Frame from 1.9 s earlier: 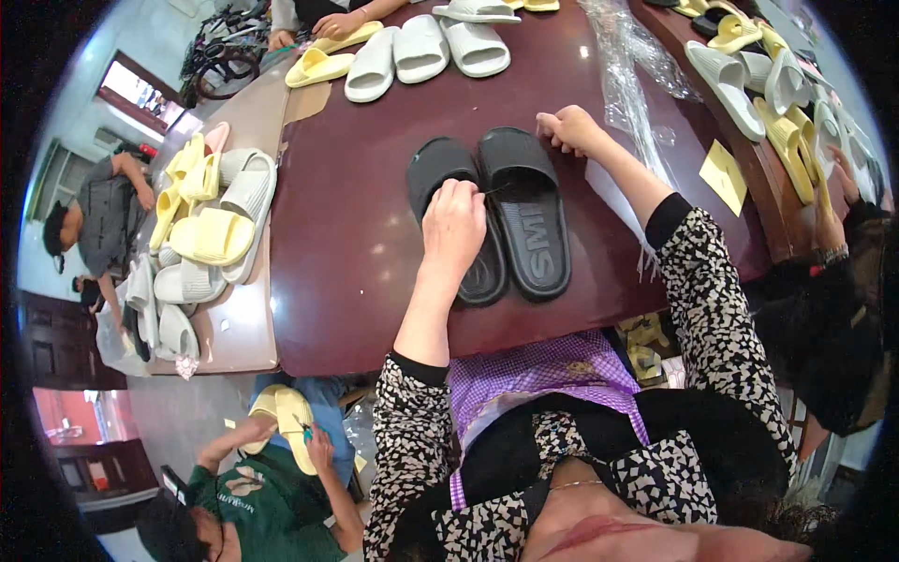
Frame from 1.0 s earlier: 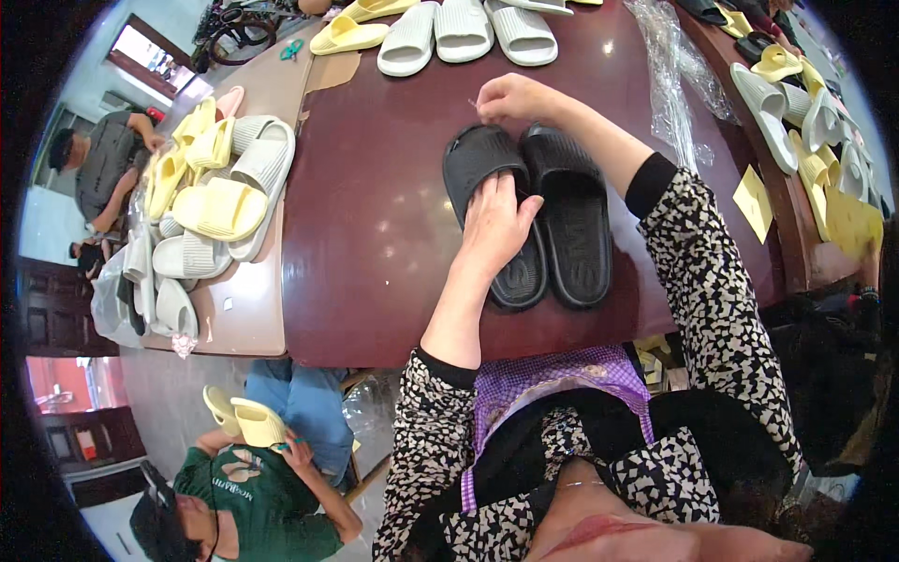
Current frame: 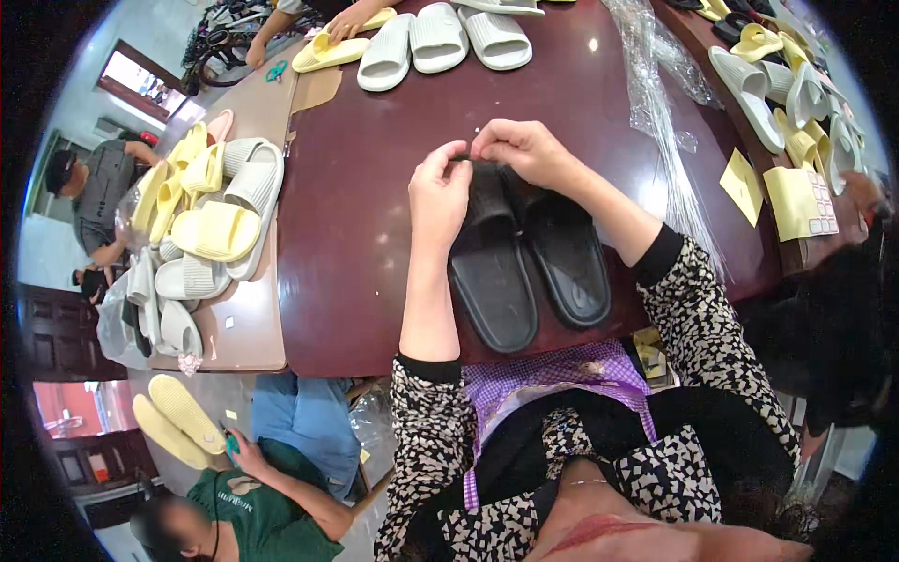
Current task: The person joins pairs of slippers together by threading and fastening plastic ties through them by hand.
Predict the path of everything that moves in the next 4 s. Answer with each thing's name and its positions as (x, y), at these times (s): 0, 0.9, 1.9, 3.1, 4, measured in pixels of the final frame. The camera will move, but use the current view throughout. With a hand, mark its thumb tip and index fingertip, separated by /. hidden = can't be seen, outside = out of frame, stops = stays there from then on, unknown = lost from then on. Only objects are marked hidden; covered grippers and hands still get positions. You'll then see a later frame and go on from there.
black slipper: (489, 256) (503, 274) (503, 274) (489, 265) (637, 133)
black slipper: (565, 246) (573, 268) (573, 268) (556, 228) (696, 139)
thin clear plastic tie: (466, 155) (476, 156) (476, 165) (453, 168) hidden
left hand: (467, 160)/(466, 149) (463, 163)/(465, 160) (467, 167)/(469, 165) (424, 163)/(426, 165) (397, 161)/(397, 157)
right hand: (485, 152)/(481, 154) (491, 163)/(489, 160) (491, 171)/(489, 167) (528, 250)/(542, 242) (674, 117)/(681, 126)

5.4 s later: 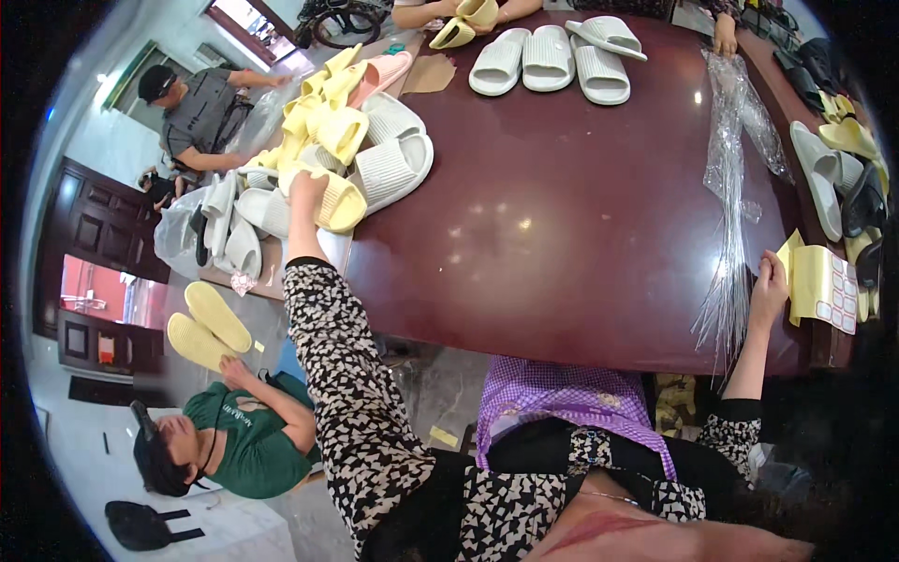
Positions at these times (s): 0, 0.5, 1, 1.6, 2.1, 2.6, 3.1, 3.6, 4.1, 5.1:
yellow slipper: (326, 197) (331, 105) (622, 230) (620, 255) (644, 273) (702, 286) (729, 276) (732, 258) (825, 231) hidden
yellow slipper: hidden (359, 133) (520, 249) (564, 203) (559, 259) (588, 252) (618, 243) (624, 242) (720, 228) (864, 247)
left hand: (322, 179)/(313, 176) (283, 102)/(297, 93) (560, 197)/(567, 185) (524, 264)/(523, 242) (539, 270)/(533, 246) (554, 251)/(552, 224) (576, 229)/(580, 215) (566, 215)/(571, 211) (550, 205)/(556, 201) (553, 203)/(559, 199)
right hand: (767, 260)/(767, 252) (761, 257)/(761, 249) (770, 260)/(771, 250) (665, 250)/(668, 217) (690, 208)/(681, 184) (650, 241)/(659, 242) (641, 245)/(651, 254) (643, 229)/(651, 235) (738, 207)/(743, 207) (759, 246)/(758, 242)

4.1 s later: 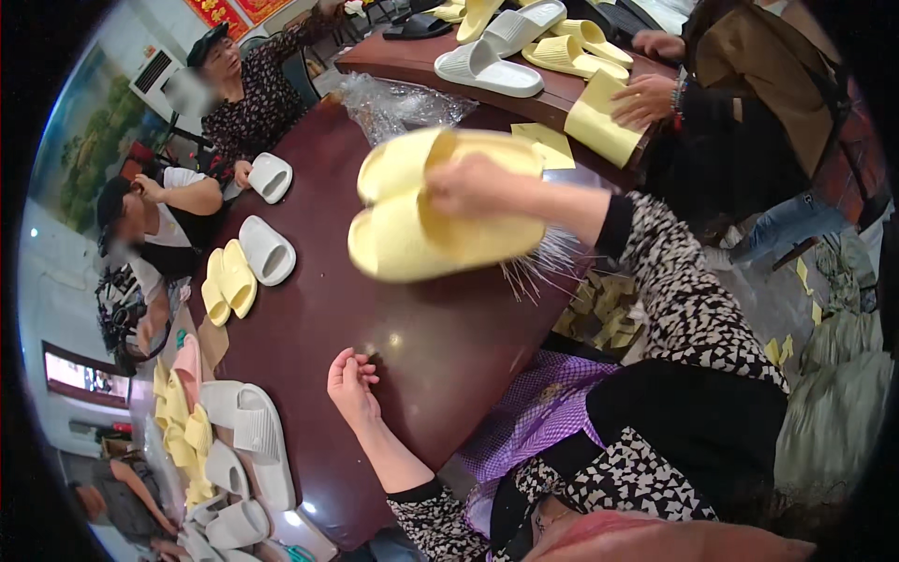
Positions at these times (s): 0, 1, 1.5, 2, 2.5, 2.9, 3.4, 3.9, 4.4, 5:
yellow slipper: (444, 163) (589, 37) stops
yellow slipper: (440, 233) (558, 55) stops
bundle of plastic ties in clear wrapper: (396, 118) (396, 118) (438, 182) (428, 185) (422, 194) (424, 191) (430, 193) (433, 193) (432, 182) (380, 196)
thin clear plastic tie: hidden hidden hidden hidden (438, 230) (442, 252) (438, 270) (401, 248) (366, 320) (326, 370)
left hand: (348, 358)/(350, 350) (349, 355)/(349, 346) (348, 355)/(348, 347) (396, 301)/(397, 294) (434, 223)/(435, 219) (436, 230)/(442, 228) (428, 233)/(428, 232) (407, 237)/(409, 240) (348, 303)/(351, 303) (306, 371)/(309, 369)
right hand: (437, 197)/(442, 190) (493, 185)/(491, 181) (458, 204)/(470, 196) (443, 206)/(456, 201) (440, 211)/(443, 210) (440, 211)/(437, 210) (434, 216)/(418, 210) (441, 226)/(434, 228) (451, 206)/(447, 207) (408, 223)/(405, 235)

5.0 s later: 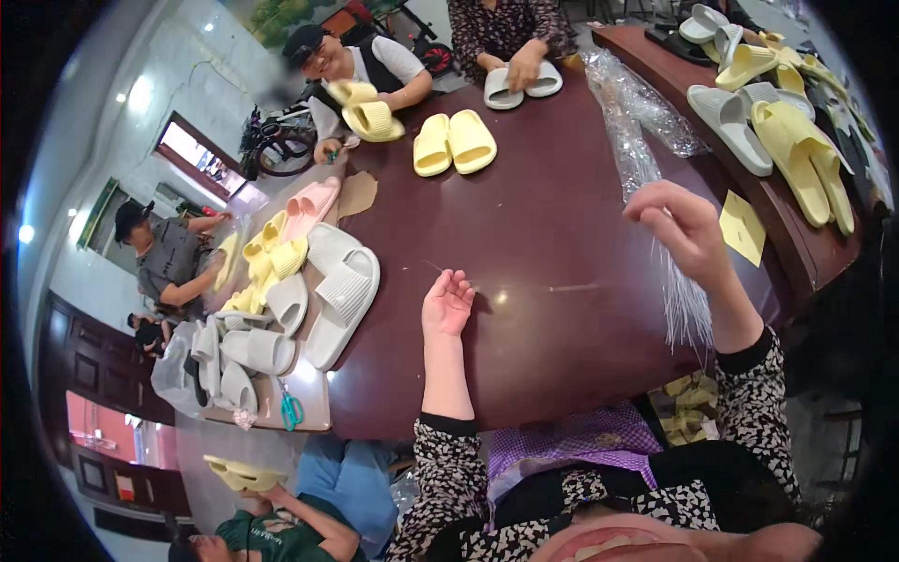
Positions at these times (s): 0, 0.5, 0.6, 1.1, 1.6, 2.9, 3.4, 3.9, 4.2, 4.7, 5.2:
yellow slipper: hidden hidden hidden (302, 335) (302, 335) (348, 338) (407, 327) (441, 316) stops
yellow slipper: hidden hidden hidden (401, 356) (401, 356) (401, 356) (468, 319) (508, 311) stops
thin clear plastic tie: (461, 284) (500, 292) (502, 293) (491, 291) (521, 305) (536, 249) (541, 237) (533, 234) (529, 245) (525, 236) (518, 322)
left hand: (442, 273)/(447, 273) (443, 278)/(448, 278) (441, 281)/(446, 281) (446, 281)/(450, 280) (471, 282)/(476, 281) (387, 361)/(361, 355) (459, 314)/(447, 318) (491, 310)/(479, 308) (510, 313)/(507, 307) (498, 325)/(499, 321) (512, 382)/(513, 374)

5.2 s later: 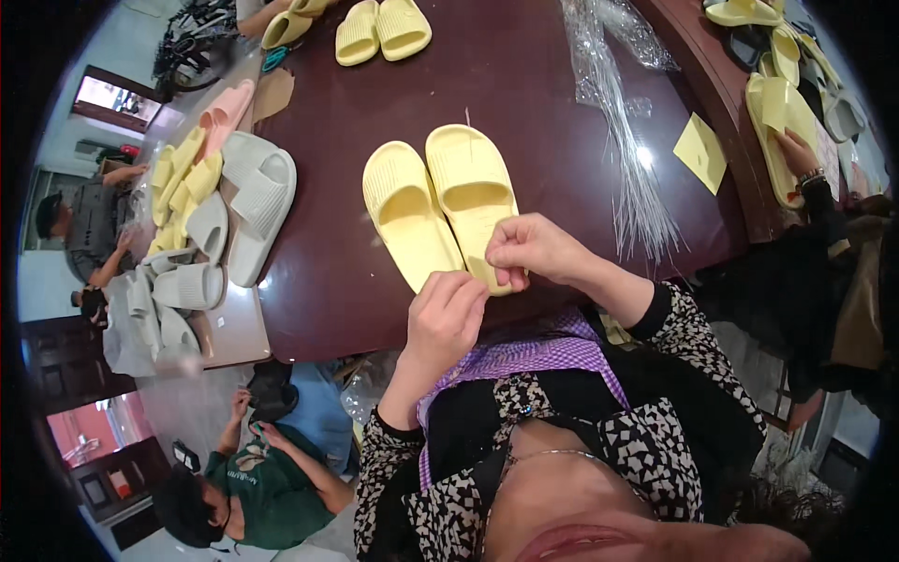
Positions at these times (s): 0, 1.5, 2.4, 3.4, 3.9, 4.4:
thin clear plastic tie: (482, 225) (482, 207) (398, 115) (375, 152) (390, 146) (387, 161)
left hand: (480, 293)/(481, 285) (454, 234)/(451, 233) (432, 212)/(431, 209) (371, 174)/(372, 164) (380, 167)/(384, 165) (378, 164)/(381, 163)
right hand: (491, 256)/(494, 260) (511, 172)/(515, 171) (425, 124)/(425, 121) (383, 154)/(383, 154) (406, 150)/(404, 150) (404, 162)/(401, 161)

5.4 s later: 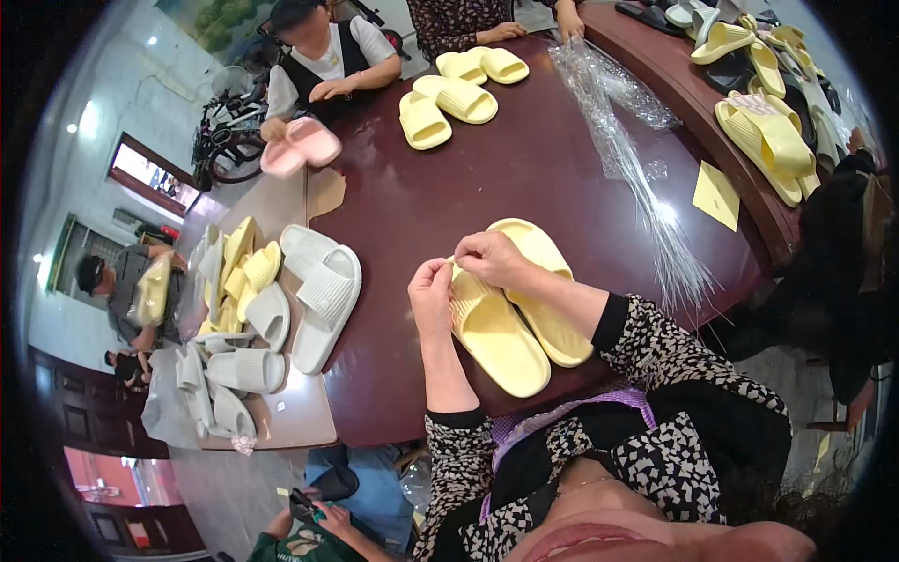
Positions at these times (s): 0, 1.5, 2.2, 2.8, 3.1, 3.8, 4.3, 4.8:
yellow slipper: (494, 329) (513, 321) (742, 146) hidden hidden hidden hidden hidden
yellow slipper: (545, 292) (540, 271) hidden hidden hidden hidden hidden hidden
bundle of plastic ties in clear wrapper: (627, 162) (627, 162) (627, 162) (633, 187) (631, 181) (615, 199) (629, 200) (606, 171)
thin clear plastic tie: hidden hidden hidden hidden hidden (607, 278) (576, 275) (563, 273)
left hand: (446, 262)/(449, 263) (406, 270)/(404, 263) (412, 268)/(409, 262) (418, 268)/(415, 262) (420, 268)/(417, 261) (565, 270)/(560, 256) (579, 267)/(579, 269) (564, 286)/(563, 289)
right hand: (463, 258)/(462, 259) (512, 293)/(525, 287) (697, 73)/(700, 73) (644, 180)/(647, 178) (650, 177)/(652, 174) (599, 227)/(602, 236) (605, 231)/(609, 227) (605, 182)/(600, 179)

